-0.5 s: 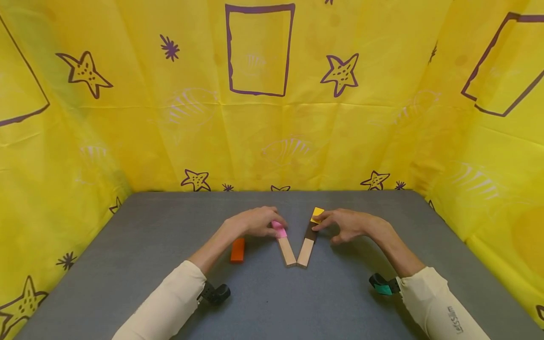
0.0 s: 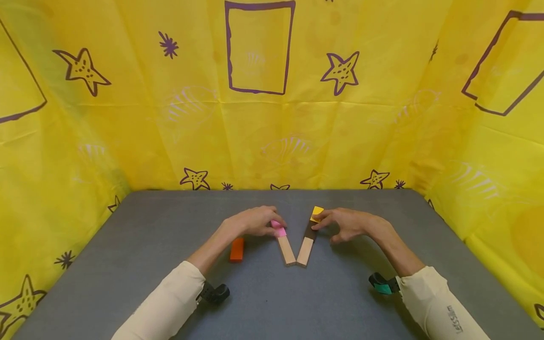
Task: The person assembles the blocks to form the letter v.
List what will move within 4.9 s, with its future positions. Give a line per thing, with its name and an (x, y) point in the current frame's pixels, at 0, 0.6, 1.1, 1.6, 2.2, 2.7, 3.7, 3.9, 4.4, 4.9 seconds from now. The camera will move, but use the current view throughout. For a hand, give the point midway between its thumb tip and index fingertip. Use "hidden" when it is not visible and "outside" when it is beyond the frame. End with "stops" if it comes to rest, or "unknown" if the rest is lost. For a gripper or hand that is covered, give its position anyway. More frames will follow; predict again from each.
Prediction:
orange block: (237, 249) (237, 249) (237, 249) (237, 249) (237, 249) (237, 249) (238, 250) (238, 248) (255, 223) (270, 209)
left hand: (280, 234) (280, 232) (279, 233) (280, 233) (255, 237) (240, 256) (237, 260) (237, 255) (255, 230) (270, 213)

